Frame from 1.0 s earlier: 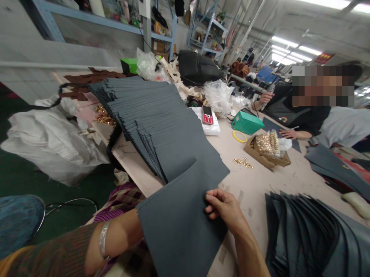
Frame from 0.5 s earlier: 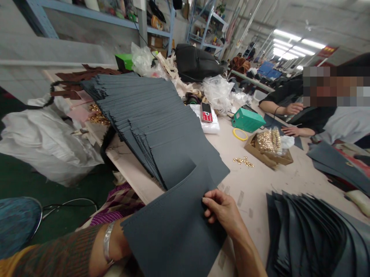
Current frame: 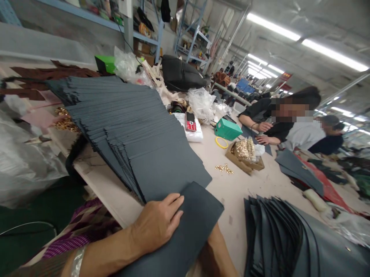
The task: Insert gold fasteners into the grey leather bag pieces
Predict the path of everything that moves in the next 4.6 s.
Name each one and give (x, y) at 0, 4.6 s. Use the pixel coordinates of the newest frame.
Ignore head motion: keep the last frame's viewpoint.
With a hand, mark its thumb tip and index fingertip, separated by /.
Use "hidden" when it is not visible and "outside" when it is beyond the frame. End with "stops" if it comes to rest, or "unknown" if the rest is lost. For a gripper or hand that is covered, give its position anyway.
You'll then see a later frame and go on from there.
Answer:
left hand: (180, 212)/(186, 200) (171, 220)/(182, 195)

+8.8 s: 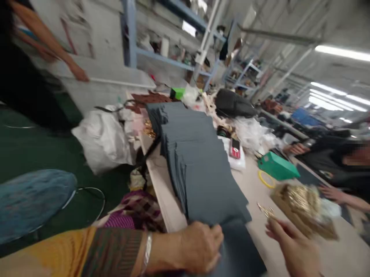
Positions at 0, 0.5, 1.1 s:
grey leather bag piece: (234, 252) outside outside
left hand: (222, 259)/(218, 241) (222, 265)/(223, 251) (222, 262)/(223, 252)

